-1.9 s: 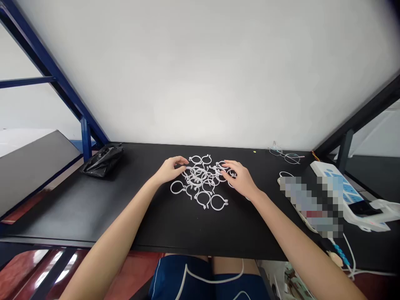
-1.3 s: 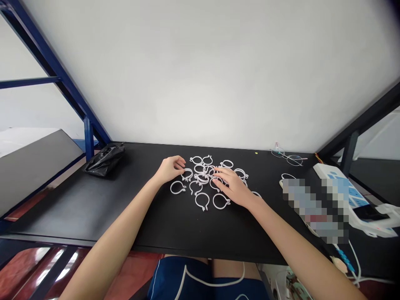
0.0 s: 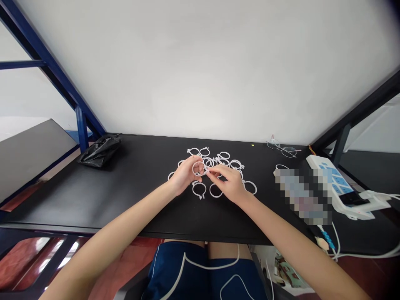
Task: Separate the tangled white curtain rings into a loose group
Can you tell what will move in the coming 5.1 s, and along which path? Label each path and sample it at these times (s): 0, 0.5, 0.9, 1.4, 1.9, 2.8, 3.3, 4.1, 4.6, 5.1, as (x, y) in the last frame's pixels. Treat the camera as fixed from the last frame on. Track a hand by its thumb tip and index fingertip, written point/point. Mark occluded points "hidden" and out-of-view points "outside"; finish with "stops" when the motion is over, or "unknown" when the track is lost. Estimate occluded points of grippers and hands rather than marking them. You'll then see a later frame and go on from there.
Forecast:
white plastic curtain ring: (199, 168) (205, 165) (206, 166) (205, 167) stops
white plastic curtain ring: (174, 178) (179, 177) (192, 178) (192, 178) hidden hidden hidden hidden hidden hidden
left hand: (201, 156)/(203, 162) (181, 174)/(176, 170) (192, 167)/(188, 165) (206, 182)/(199, 156) (212, 185)/(207, 156) (210, 184)/(208, 158) (211, 184)/(209, 160) (212, 182)/(211, 162) (213, 181)/(211, 164) (210, 178)/(212, 161)
right hand: (210, 173)/(207, 172) (214, 170)/(212, 169) (215, 170)/(213, 168) (216, 176)/(215, 173) (217, 179)/(217, 176) (218, 181)/(214, 183) (217, 180)/(214, 177) (217, 178)/(212, 174) stops

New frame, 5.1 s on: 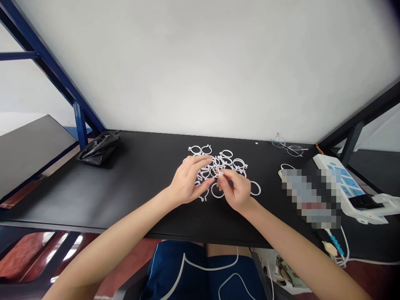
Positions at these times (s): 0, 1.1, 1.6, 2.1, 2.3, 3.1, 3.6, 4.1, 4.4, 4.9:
left hand: (212, 179)/(214, 162) (214, 180)/(215, 171) (213, 177)/(215, 170) (213, 178)/(215, 172) (214, 178)/(213, 174) (214, 180)/(215, 172) (216, 181)/(215, 165) stops

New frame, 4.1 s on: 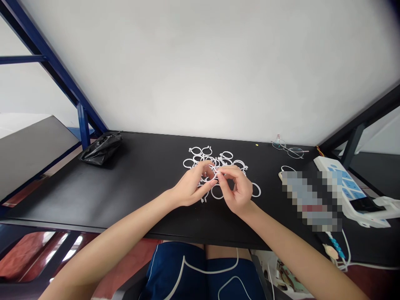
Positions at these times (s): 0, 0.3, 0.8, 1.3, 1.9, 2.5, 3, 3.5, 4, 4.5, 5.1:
white plastic curtain ring: (208, 172) (207, 173) (205, 174) (206, 176) (205, 176) (206, 176) (206, 177) (206, 176) (206, 175) (198, 166) (165, 160)
left hand: (213, 182)/(215, 167) (213, 182)/(214, 168) (212, 179)/(212, 168) (212, 181)/(211, 170) (211, 182)/(212, 174) (213, 184)/(213, 176) (212, 184)/(212, 177) (212, 184)/(213, 176) (212, 181)/(214, 172) (203, 169)/(203, 159) (171, 160)/(168, 159)
right hand: (220, 177)/(219, 172) (219, 177)/(219, 172) (220, 178)/(218, 174) (218, 176)/(216, 183) (219, 179)/(217, 186) (219, 181)/(215, 186) (218, 181)/(215, 187) (217, 181)/(216, 188) (218, 180)/(215, 187) (219, 176)/(215, 181) (219, 176)/(215, 183)

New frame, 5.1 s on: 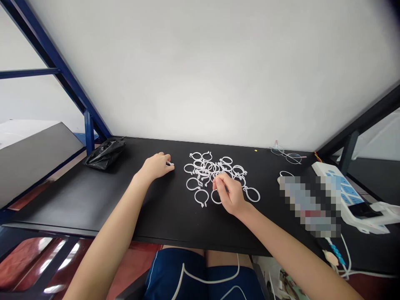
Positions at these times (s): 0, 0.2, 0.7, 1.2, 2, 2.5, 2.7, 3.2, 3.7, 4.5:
white plastic curtain ring: (201, 197) (201, 197) (201, 197) (201, 197) (201, 197) (201, 198) (204, 197) (207, 192) stops
left hand: (172, 165)/(169, 164) (167, 165)/(166, 165) (166, 163)/(166, 164) (166, 164)/(167, 163) (186, 173)/(194, 172) (192, 175)/(196, 175) (192, 175)/(196, 175) (192, 171)/(194, 173) (191, 170)/(192, 170) (193, 170)/(191, 171)
right hand: (218, 181)/(215, 187) (218, 181)/(215, 188) (218, 181)/(215, 188) (216, 181)/(214, 188) (215, 182)/(213, 188) (197, 207)/(202, 198) (198, 207)/(202, 201) (205, 195)/(205, 195) (204, 195)/(206, 195) (205, 189)/(207, 193)

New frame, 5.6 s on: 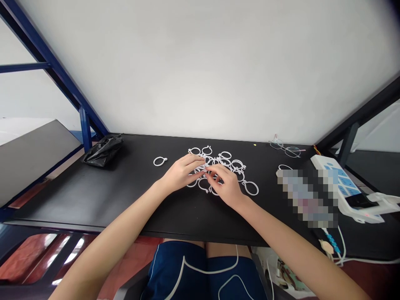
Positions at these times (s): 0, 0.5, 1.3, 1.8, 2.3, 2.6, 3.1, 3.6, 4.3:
left hand: (204, 172)/(208, 165) (208, 177)/(209, 161) (206, 174)/(206, 165) (210, 182)/(204, 171) (207, 174)/(204, 168) stops
right hand: (208, 174)/(204, 171) (211, 173)/(207, 171) (213, 172)/(210, 177) (211, 175)/(214, 183) (212, 175)/(213, 183) (210, 176)/(211, 180) stops

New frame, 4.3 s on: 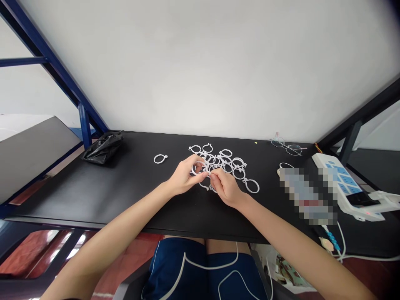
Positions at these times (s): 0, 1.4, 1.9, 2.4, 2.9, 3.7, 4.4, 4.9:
white plastic curtain ring: (199, 168) (199, 168) (181, 151) (162, 151) (161, 155) stops
left hand: (208, 172)/(203, 167) (210, 177)/(205, 165) (190, 150)/(182, 150) (168, 147)/(162, 151) (166, 156)/(163, 154) (165, 161)/(168, 153) (163, 159)/(172, 152) (161, 160)/(172, 155)
right hand: (212, 177)/(210, 180) (219, 173)/(216, 173) (219, 172)/(214, 172) (217, 174)/(213, 176) (214, 175)/(212, 179) stops

